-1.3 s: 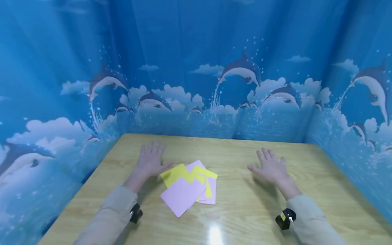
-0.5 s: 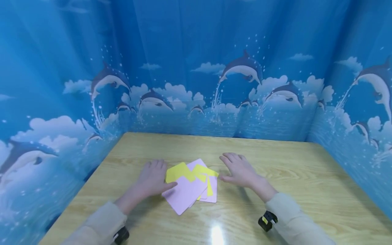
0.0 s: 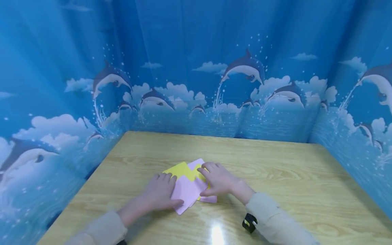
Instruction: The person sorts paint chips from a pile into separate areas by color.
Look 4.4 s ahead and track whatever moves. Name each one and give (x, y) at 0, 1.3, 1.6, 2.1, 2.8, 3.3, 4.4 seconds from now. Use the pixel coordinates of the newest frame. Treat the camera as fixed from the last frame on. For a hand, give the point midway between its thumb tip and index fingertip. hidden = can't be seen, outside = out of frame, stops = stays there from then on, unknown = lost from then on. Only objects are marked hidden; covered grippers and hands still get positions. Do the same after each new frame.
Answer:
pink paint chip: (185, 193) (187, 193) (188, 193) (190, 191) (201, 185) (216, 182) (241, 170)
left hand: (178, 190) (187, 196) (188, 197) (186, 197) (195, 192) (209, 188) (234, 173)
right hand: (199, 182) (188, 193) (189, 194) (192, 192) (207, 187) (222, 185) (246, 173)

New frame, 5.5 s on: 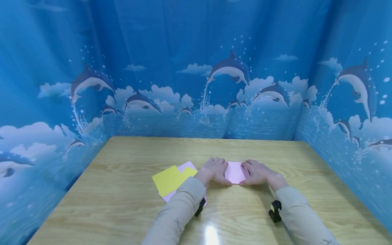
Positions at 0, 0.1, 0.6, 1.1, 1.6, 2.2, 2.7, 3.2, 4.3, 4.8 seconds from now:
left hand: (229, 174) (230, 175) (230, 172) (217, 165) (192, 167) (171, 175) (166, 180) (167, 184) stops
right hand: (240, 174) (240, 174) (241, 172) (238, 167) (223, 167) (197, 170) (178, 175) (173, 180) (170, 182) (170, 184)

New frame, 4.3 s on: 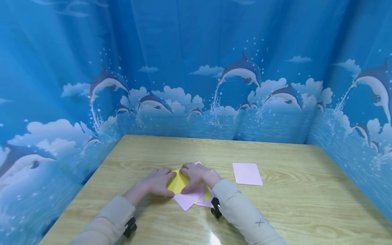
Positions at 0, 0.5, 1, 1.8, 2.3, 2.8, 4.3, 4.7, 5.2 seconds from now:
yellow paint chip: (178, 181) (178, 182) (180, 181) (201, 181) (215, 186) (231, 192) (252, 201) stops
left hand: (175, 183) (175, 184) (177, 184) (192, 186) (205, 191) (220, 196) (242, 206) (237, 198) (216, 190)
right hand: (180, 181) (179, 183) (183, 182) (205, 183) (220, 189) (235, 197) (257, 207) (254, 198) (243, 190)

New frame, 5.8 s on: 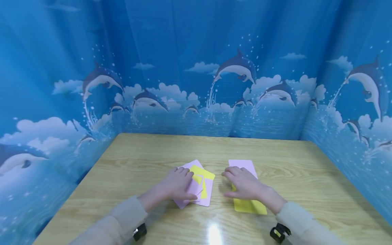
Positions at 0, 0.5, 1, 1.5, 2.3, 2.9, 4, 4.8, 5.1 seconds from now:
pink paint chip: (185, 189) (185, 189) (187, 189) (184, 190) (184, 191) (184, 190) (203, 179) (224, 172) (230, 169)
left hand: (194, 186) (185, 189) (183, 195) (184, 194) (183, 193) (182, 193) (196, 186) (216, 177) (223, 173)
right hand: (223, 185) (209, 185) (194, 185) (186, 188) (187, 190) (187, 190) (208, 184) (227, 174) (233, 172)

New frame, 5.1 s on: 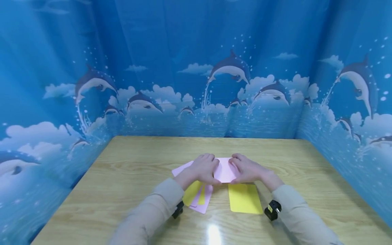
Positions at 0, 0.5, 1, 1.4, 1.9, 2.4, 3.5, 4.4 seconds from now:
pink paint chip: (225, 169) (232, 168) (237, 168) stops
left hand: (219, 174) (228, 170) (235, 171) (235, 171) (233, 171) (233, 170) (212, 171) (187, 184)
right hand: (229, 172) (235, 169) (240, 168) (241, 169) (238, 170) (238, 170) (229, 166) (204, 186)

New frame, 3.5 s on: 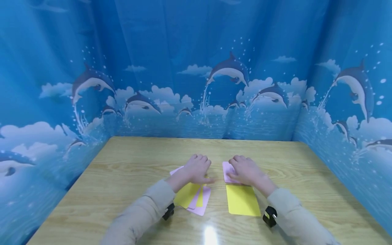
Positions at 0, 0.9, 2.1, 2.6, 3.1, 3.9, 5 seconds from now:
yellow paint chip: (186, 192) (186, 192) (185, 189) (185, 189) (187, 185) (206, 188) (238, 197)
left hand: (211, 173) (185, 186) (181, 190) (180, 191) (181, 188) (198, 193) (230, 202)
right hand: (228, 168) (202, 187) (188, 195) (190, 194) (192, 190) (213, 193) (244, 201)

